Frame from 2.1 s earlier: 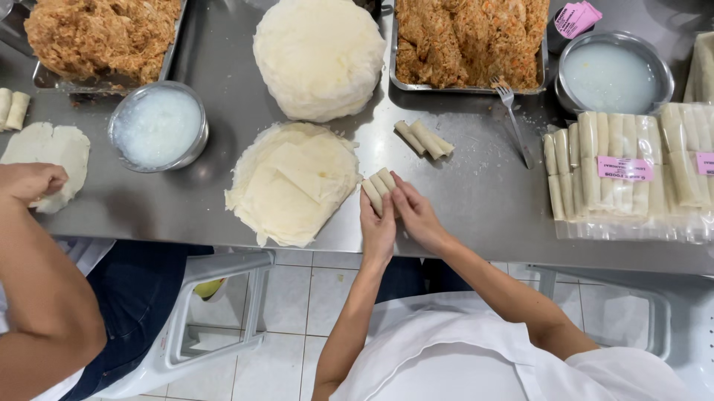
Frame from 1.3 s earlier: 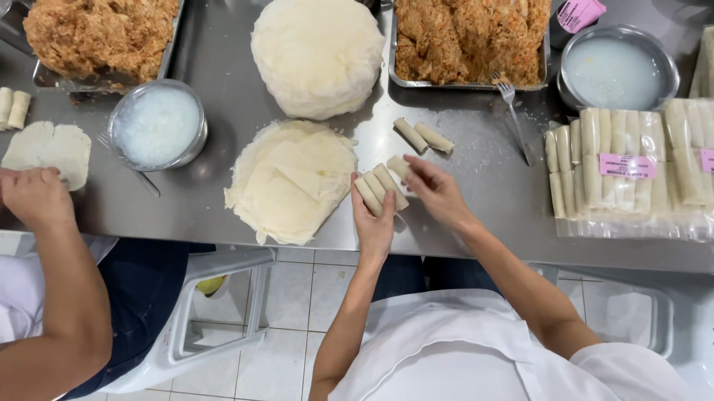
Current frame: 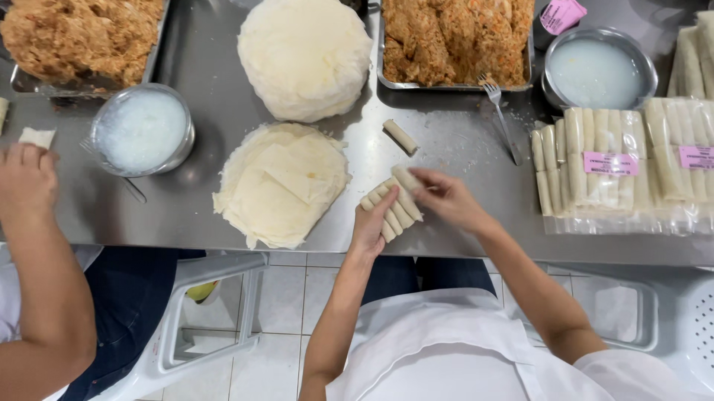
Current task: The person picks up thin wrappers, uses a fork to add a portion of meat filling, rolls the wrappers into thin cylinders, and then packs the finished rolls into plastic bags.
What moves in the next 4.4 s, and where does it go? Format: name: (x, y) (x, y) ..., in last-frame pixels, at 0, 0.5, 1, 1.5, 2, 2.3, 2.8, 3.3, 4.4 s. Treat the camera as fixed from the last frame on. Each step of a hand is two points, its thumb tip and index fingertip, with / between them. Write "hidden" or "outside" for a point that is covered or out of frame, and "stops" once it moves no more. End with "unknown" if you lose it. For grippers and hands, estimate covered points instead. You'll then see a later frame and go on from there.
bunch of spring rolls: (389, 211) (399, 212) (407, 199) (395, 200) (397, 223) (392, 228) (370, 226) (367, 224) (381, 229)
single spring roll: (402, 198) (413, 202) (420, 187) (404, 188) (408, 217) (405, 225) (376, 220) hidden hidden
single spring roll: (407, 180) (423, 193) (431, 177) (413, 177) (417, 207) (409, 213) (380, 210) (378, 214) (399, 221)
single spring roll: (400, 137) (400, 137) (400, 137) (400, 137) (400, 137) (400, 137) (400, 137) (388, 192) (413, 191)
left hand: (396, 187)/(395, 186) (406, 190)/(405, 189) (403, 180)/(412, 180) (384, 178)/(395, 171) (393, 201)/(400, 196) (394, 200)/(399, 207) (365, 204)/(369, 206) (371, 203)/(372, 201) (388, 208)/(390, 203)
right hand: (411, 192)/(408, 170) (421, 207)/(417, 184) (575, 60)/(589, 68) (527, 101)/(514, 91) (469, 252)/(435, 207) (452, 255)/(418, 211) (431, 180)/(413, 165) (387, 202)/(380, 179) (417, 203)/(415, 179)

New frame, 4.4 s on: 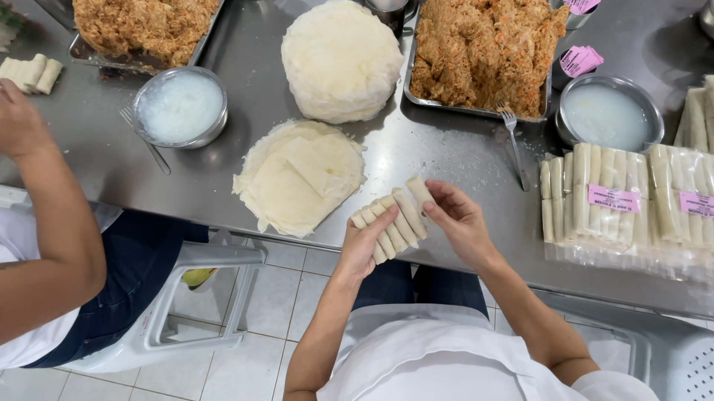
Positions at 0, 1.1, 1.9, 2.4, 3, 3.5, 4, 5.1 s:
bunch of spring rolls: (388, 225) (415, 203) (447, 197) (488, 224) (524, 262) (433, 283) (430, 274) (455, 245)
clear plastic bag: hidden hidden outside (444, 168) (411, 199) (413, 195) (415, 201) (418, 210)
left hand: (397, 206)/(399, 203) (415, 194)/(429, 183) outside (430, 113)/(420, 91) (434, 272)/(439, 239) (417, 239)/(422, 231) (426, 235)/(426, 231) (417, 240)/(425, 230)
right hand: (425, 205)/(425, 184) (409, 249)/(461, 196) (456, 207)/(461, 185) (497, 241)/(504, 219) (541, 284)/(544, 248) (449, 297)/(441, 257) (445, 286)/(438, 252) (461, 262)/(478, 237)

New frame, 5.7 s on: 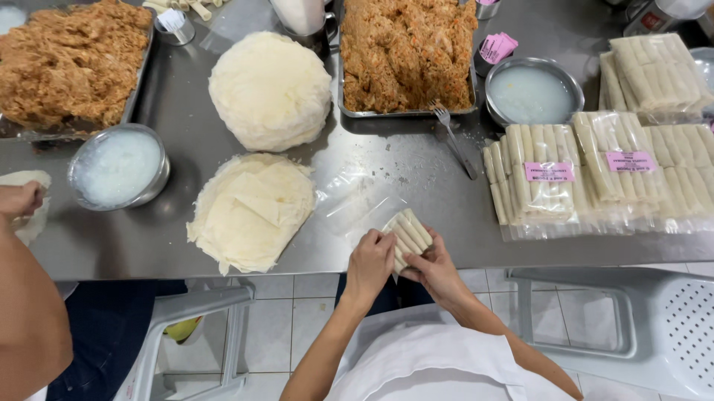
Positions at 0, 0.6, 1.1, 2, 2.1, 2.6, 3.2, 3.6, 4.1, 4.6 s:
bunch of spring rolls: (407, 237) (394, 222) (399, 205) (388, 207) (392, 209) (393, 215) (393, 218) (411, 227) (406, 223) (406, 219)
clear plastic bag: (363, 212) (364, 215) (393, 189) (404, 226) (410, 227) (414, 227) (419, 224) (431, 236) (426, 235) (424, 233)
left hand: (392, 243)/(394, 241) (400, 236)/(403, 225) (399, 251)/(403, 240) (436, 285)/(431, 269) (387, 238)/(384, 240) (443, 269)/(444, 265) (442, 261)/(441, 245) (431, 212)/(431, 192) (369, 230)/(376, 204) (408, 241)/(381, 208)
right hand: (405, 253)/(418, 226) (393, 246)/(402, 215) (398, 227)/(431, 201) (388, 217)/(420, 194) (390, 226)/(417, 194) (404, 231)/(408, 205) (395, 224)/(395, 198) (437, 251)/(434, 239) (437, 257)/(428, 250) (421, 254)/(410, 243)

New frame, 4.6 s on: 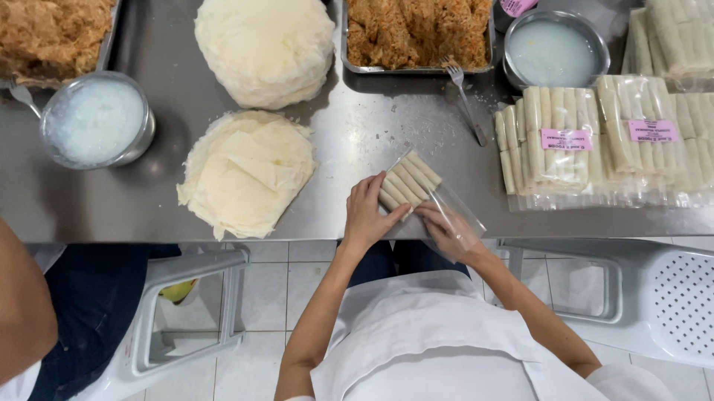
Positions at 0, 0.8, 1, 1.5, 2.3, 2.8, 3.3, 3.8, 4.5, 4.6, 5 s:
bunch of spring rolls: (409, 185) (552, 103) (570, 106) stops
clear plastic bag: (428, 200) (562, 134) (578, 135) (575, 130) (577, 137) stops
thin round wrapper: (249, 169) (249, 169) (249, 169) (249, 169) (239, 166) (348, 155) (400, 217) (385, 193) stops
metal fork: (466, 104) (466, 104) (466, 104) (466, 104) (466, 104) (466, 104) (466, 104) (470, 63) (489, 61) (485, 64) (483, 67)
left hand: (411, 208)/(384, 173) (446, 130)/(452, 103) (524, 182)/(530, 153) (551, 214)/(549, 183) (204, 162)/(203, 155) (330, 150)/(307, 109) (365, 194)/(364, 191) (402, 219)/(380, 175) (358, 197)/(350, 188) (358, 197)/(350, 188) (351, 193)/(343, 184)
right hand: (424, 222)/(413, 211) (562, 149)/(606, 125) (583, 133)/(563, 126) (572, 130)/(556, 128) (261, 164)/(249, 159) (352, 165)/(358, 125) (413, 201)/(409, 191) (483, 88)/(478, 72) (482, 68)/(472, 64) (478, 69)/(468, 68) (496, 80)/(482, 68)

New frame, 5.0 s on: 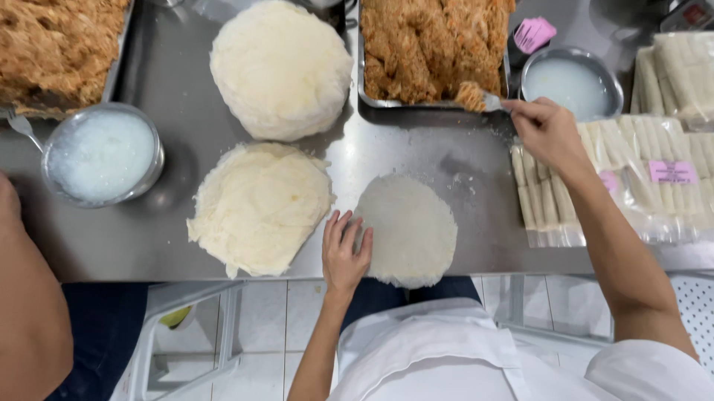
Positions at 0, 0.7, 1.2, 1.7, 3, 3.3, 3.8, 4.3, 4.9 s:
thin round wrapper: (404, 229) (404, 229) (404, 229) (398, 215) stops
metal fork: (504, 106) (439, 250) (453, 168) (480, 140) stops
portion of meat filling: (470, 97) (402, 254) (406, 254) hidden hidden hidden hidden hidden hidden
left hand: (370, 229)/(361, 220) (416, 283)/(384, 223) (394, 285)/(384, 224) (395, 226)/(393, 204) (380, 247)/(390, 236) (406, 243)/(415, 230) (406, 247)/(411, 236) (408, 243)/(414, 233) (409, 242)/(416, 229)
right hand: (517, 118)/(503, 107) (452, 251)/(443, 248) (460, 185)/(451, 179) (407, 226)/(397, 218) (421, 247)/(408, 239) (419, 248)/(411, 243) (516, 80)/(542, 97) (418, 208)/(405, 189) (389, 192)/(375, 175)

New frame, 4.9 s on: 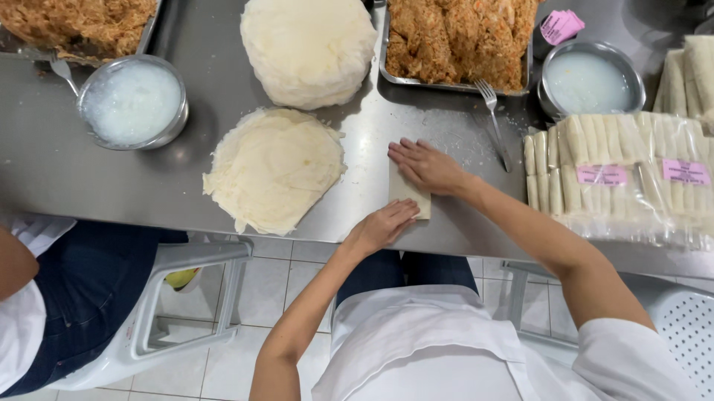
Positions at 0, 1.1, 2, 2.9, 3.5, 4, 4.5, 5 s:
thin round wrapper: (409, 190) (409, 178) (406, 158) (370, 120) (374, 125) stops
left hand: (413, 221)/(422, 208) (403, 192)/(405, 180) (402, 168)/(403, 154) (370, 225)/(369, 209) (311, 172)/(304, 158) (288, 165)/(278, 164) (318, 161)/(309, 146) (283, 175)/(278, 174)
right hand: (399, 169)/(387, 152) (422, 191)/(415, 182) (414, 166)/(409, 154) (366, 134)/(372, 116) (379, 181)/(374, 177) (370, 177)/(364, 164) (334, 164)/(324, 139) (323, 185)/(310, 172)

